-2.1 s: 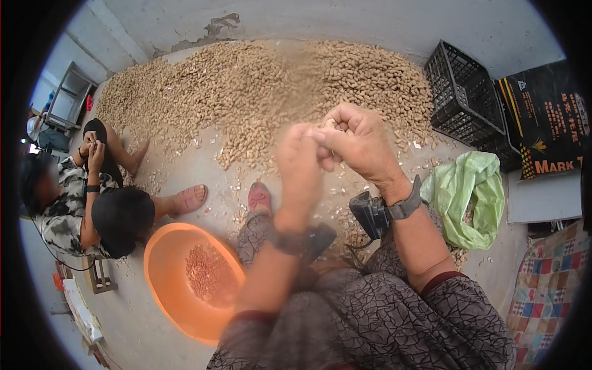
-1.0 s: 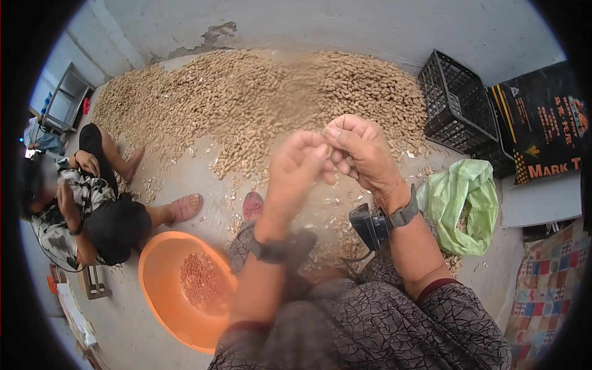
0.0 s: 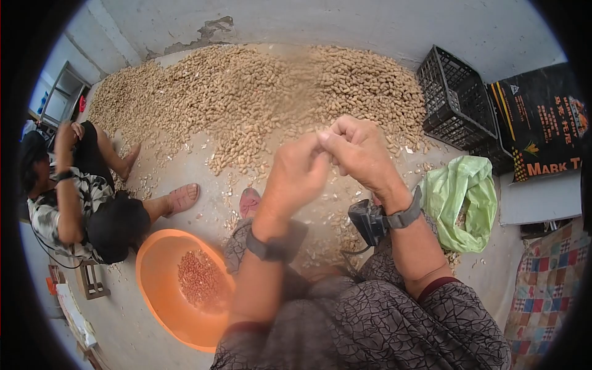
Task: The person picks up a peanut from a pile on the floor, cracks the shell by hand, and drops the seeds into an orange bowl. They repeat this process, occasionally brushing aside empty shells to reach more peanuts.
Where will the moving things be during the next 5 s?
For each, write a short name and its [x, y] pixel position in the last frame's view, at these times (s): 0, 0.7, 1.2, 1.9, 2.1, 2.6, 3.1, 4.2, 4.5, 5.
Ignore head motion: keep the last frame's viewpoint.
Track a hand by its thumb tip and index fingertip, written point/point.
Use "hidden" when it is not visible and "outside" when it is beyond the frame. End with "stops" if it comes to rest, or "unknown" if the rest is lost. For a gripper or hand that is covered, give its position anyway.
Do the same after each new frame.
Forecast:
peanut pod: hidden [327, 146] [331, 145] [321, 135] [330, 146] [326, 152] [331, 158] [338, 148] [333, 155] [351, 162]
left hand: [322, 151]/[327, 150] [310, 136]/[320, 138] [328, 154]/[330, 146] [321, 149]/[323, 147] [322, 149]/[325, 147] [318, 146]/[324, 146] [324, 152]/[324, 146] [332, 154]/[339, 144] [329, 158]/[335, 148] [338, 163]/[348, 151]
right hand: [323, 132]/[328, 146] [333, 125]/[337, 145] [333, 124]/[333, 136] [323, 133]/[332, 143] [329, 128]/[335, 144] [320, 135]/[324, 141] [328, 141]/[328, 150] [349, 149]/[341, 156] [343, 152]/[338, 158] [355, 163]/[357, 177]

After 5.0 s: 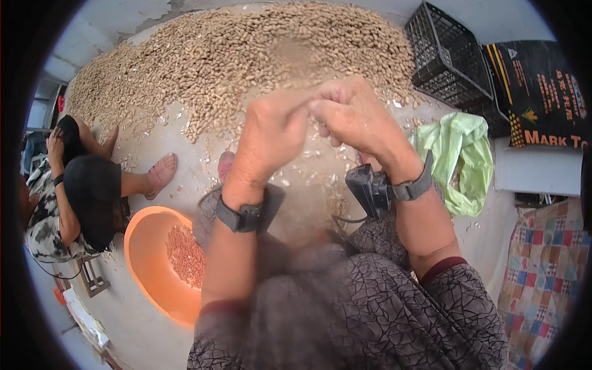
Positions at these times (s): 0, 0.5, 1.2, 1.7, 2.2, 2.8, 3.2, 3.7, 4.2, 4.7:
peanut pod: [320, 107] [342, 114] hidden hidden hidden hidden hidden hidden hidden hidden
left hand: [303, 109]/[316, 94] [330, 118]/[346, 108] [337, 133]/[338, 133] [341, 139]/[336, 139] [343, 144]/[340, 142] [359, 172]/[361, 174] [364, 198]/[363, 192] [360, 203]/[360, 197] [367, 202]/[368, 206] [357, 222]/[355, 223]
right hand: [324, 107]/[328, 124] [365, 116]/[364, 128] [424, 166]/[429, 166] [441, 183]/[451, 179] [419, 168]/[431, 162] [391, 153]/[401, 145] [398, 160]/[407, 149] [408, 171]/[414, 157] [408, 176]/[415, 160] [404, 173]/[412, 158]

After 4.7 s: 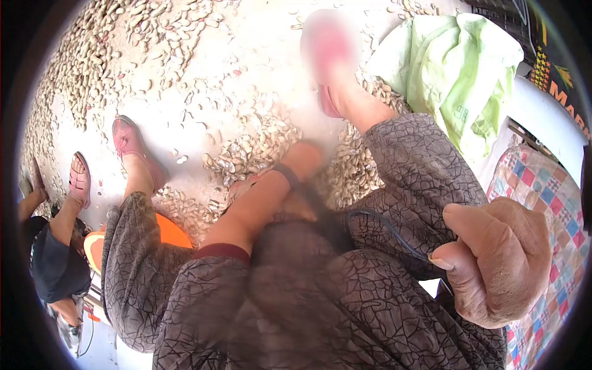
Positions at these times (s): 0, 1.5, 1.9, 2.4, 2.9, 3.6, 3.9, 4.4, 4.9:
left hand: [316, 161]/[313, 160] [211, 47]/[215, 91] unknown

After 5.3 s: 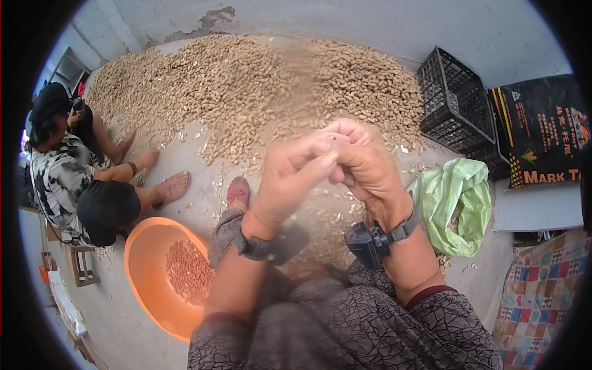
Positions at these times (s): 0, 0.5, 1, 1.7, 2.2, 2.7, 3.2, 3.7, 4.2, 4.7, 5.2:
plump peanut pod: hidden hidden hidden [287, 132] [292, 126] [307, 126] [300, 133] [291, 132] [286, 137] [285, 136] [294, 125]
left hand: [330, 157]/[345, 150] [295, 119]/[322, 114] [306, 129]/[320, 122] [278, 124]/[295, 119] [273, 116]/[297, 107] [293, 119]/[312, 122] [289, 124]/[303, 139] [272, 115]/[292, 139] [277, 120]/[293, 141] [274, 121]/[288, 136] [277, 119]/[285, 127]
right hand: [320, 140]/[317, 141] [309, 122]/[303, 131] [313, 124]/[311, 138] [294, 128]/[290, 138] [308, 119]/[299, 129] [311, 120]/[310, 128] [308, 127]/[305, 137] [302, 127]/[298, 135] [292, 139]/[289, 141] [297, 136]/[293, 137] [307, 125]/[304, 131]

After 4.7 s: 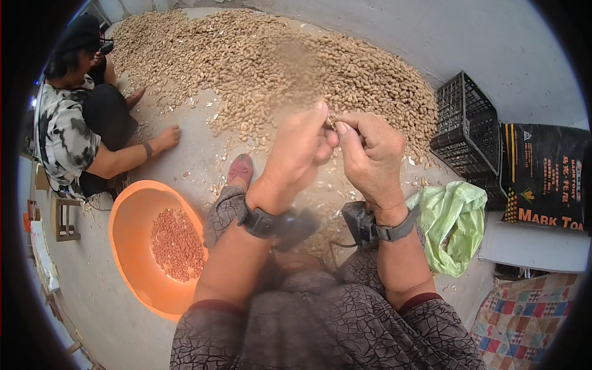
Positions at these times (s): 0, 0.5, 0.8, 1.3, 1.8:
plump peanut pod: [332, 122] [345, 114] [343, 117] [342, 118] [338, 119]
left hand: [322, 104]/[333, 123] [328, 103]/[334, 114] [331, 106]/[340, 106] [330, 105]/[340, 109] [331, 105]/[343, 117]
right hand: [347, 126]/[343, 125] [358, 117]/[353, 122] [360, 127]/[355, 130] [364, 117]/[357, 111] [345, 128]/[338, 113]

